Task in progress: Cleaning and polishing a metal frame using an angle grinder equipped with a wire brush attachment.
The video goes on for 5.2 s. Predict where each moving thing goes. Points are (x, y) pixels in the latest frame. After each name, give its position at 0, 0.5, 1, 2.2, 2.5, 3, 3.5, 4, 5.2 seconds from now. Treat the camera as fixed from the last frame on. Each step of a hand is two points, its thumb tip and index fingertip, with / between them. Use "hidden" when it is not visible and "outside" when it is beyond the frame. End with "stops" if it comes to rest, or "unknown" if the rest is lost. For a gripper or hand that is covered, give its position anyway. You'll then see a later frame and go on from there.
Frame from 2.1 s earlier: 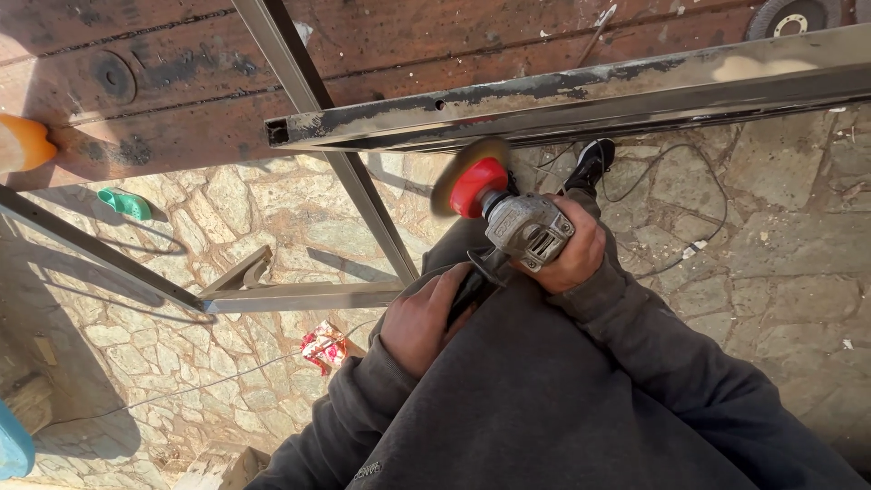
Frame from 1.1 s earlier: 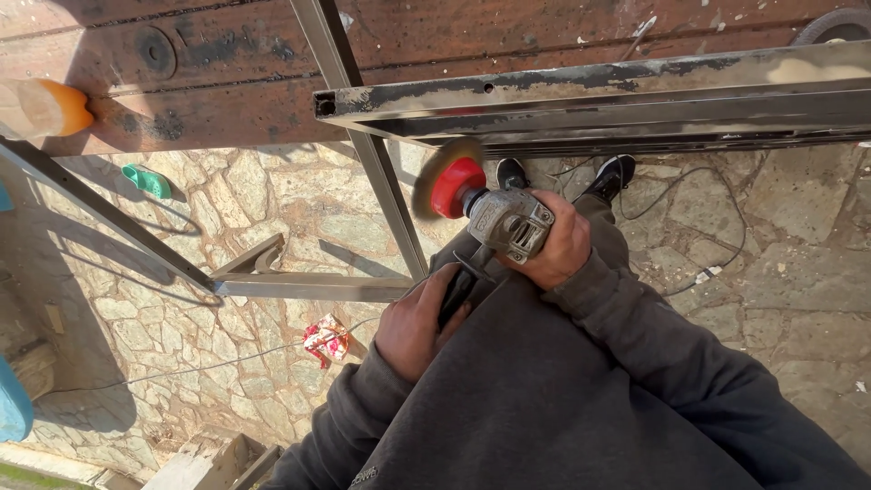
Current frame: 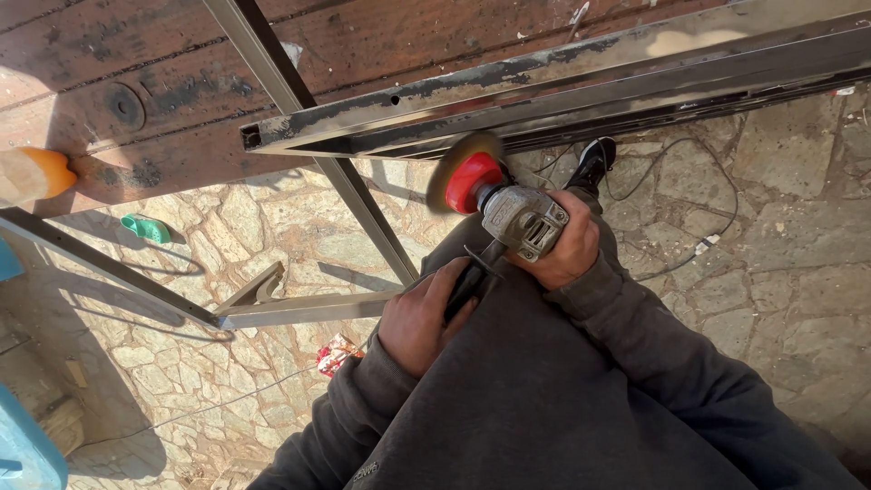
angle grinder with red wire brush: (506, 215) (452, 225) (471, 223) (487, 217) (488, 216) (482, 222) (484, 218) (496, 218) (535, 210)
left hand: (472, 306)/(463, 258) (438, 321)/(420, 277) (454, 319)/(434, 274) (468, 312)/(450, 268) (463, 317)/(453, 271) (459, 323)/(448, 277) (458, 319)/(446, 275) (465, 313)/(454, 270) (502, 304)/(497, 261)
right hand: (503, 243)/(552, 191) (459, 253)/(489, 194) (476, 252)/(512, 193) (487, 250)/(528, 189) (484, 251)/(528, 188) (483, 257)/(520, 194) (479, 254)/(528, 190) (487, 252)/(535, 194) (517, 245)/(570, 189)

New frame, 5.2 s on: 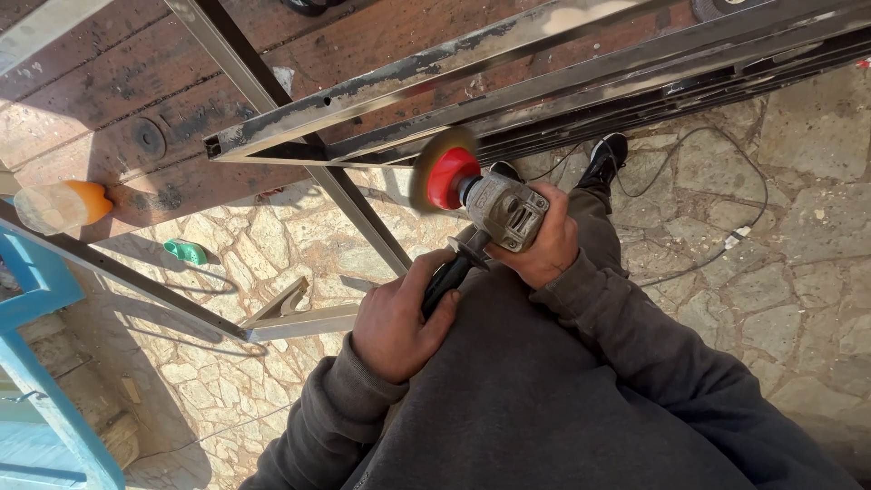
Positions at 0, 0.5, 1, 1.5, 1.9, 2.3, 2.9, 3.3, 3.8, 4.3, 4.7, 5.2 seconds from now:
angle grinder with red wire brush: (490, 206) (463, 207) (450, 204) (451, 210) (431, 220) (432, 209) (441, 205) (446, 206) (460, 209) (457, 197) (481, 193) (466, 193)
left hand: (453, 296)/(447, 255) (433, 302)/(422, 262) (429, 301)/(418, 263) (419, 301)/(405, 256) (413, 288)/(401, 257) (391, 279)/(374, 256) (391, 282)/(371, 251) (402, 286)/(380, 261) (414, 278)/(395, 249) (433, 273)/(411, 257) (444, 265)/(419, 250) (381, 309)/(390, 252)
right hand: (485, 243)/(531, 185) (463, 247)/(504, 181) (455, 244)/(492, 179) (453, 246)/(493, 184) (436, 238)/(476, 196) (417, 236)/(473, 193) (423, 244)/(475, 183) (428, 245)/(490, 191) (438, 245)/(504, 200) (439, 245)/(496, 188) (455, 236)/(524, 185) (446, 240)/(512, 187)

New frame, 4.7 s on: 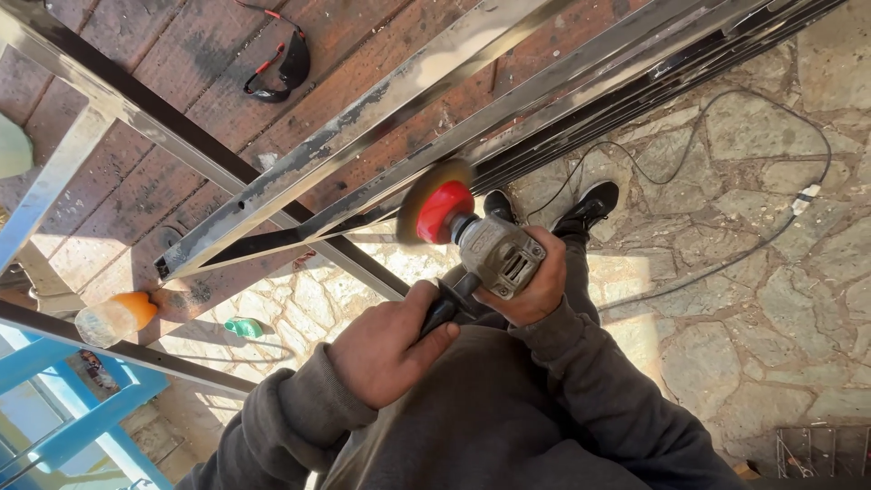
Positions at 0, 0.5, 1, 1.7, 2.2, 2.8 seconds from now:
angle grinder with red wire brush: (483, 246) (468, 249) (457, 261) (423, 273) (443, 266) (533, 217)
left hand: (452, 328)/(430, 313) (396, 380)/(400, 322) (377, 363)/(347, 320) (334, 390)/(303, 362) (358, 384)/(335, 353) (453, 345)/(437, 308)
right hand: (469, 287)/(528, 229) (463, 290)/(518, 230) (453, 294)/(513, 251) (431, 306)/(485, 261) (459, 292)/(509, 253) (516, 252)/(591, 207)

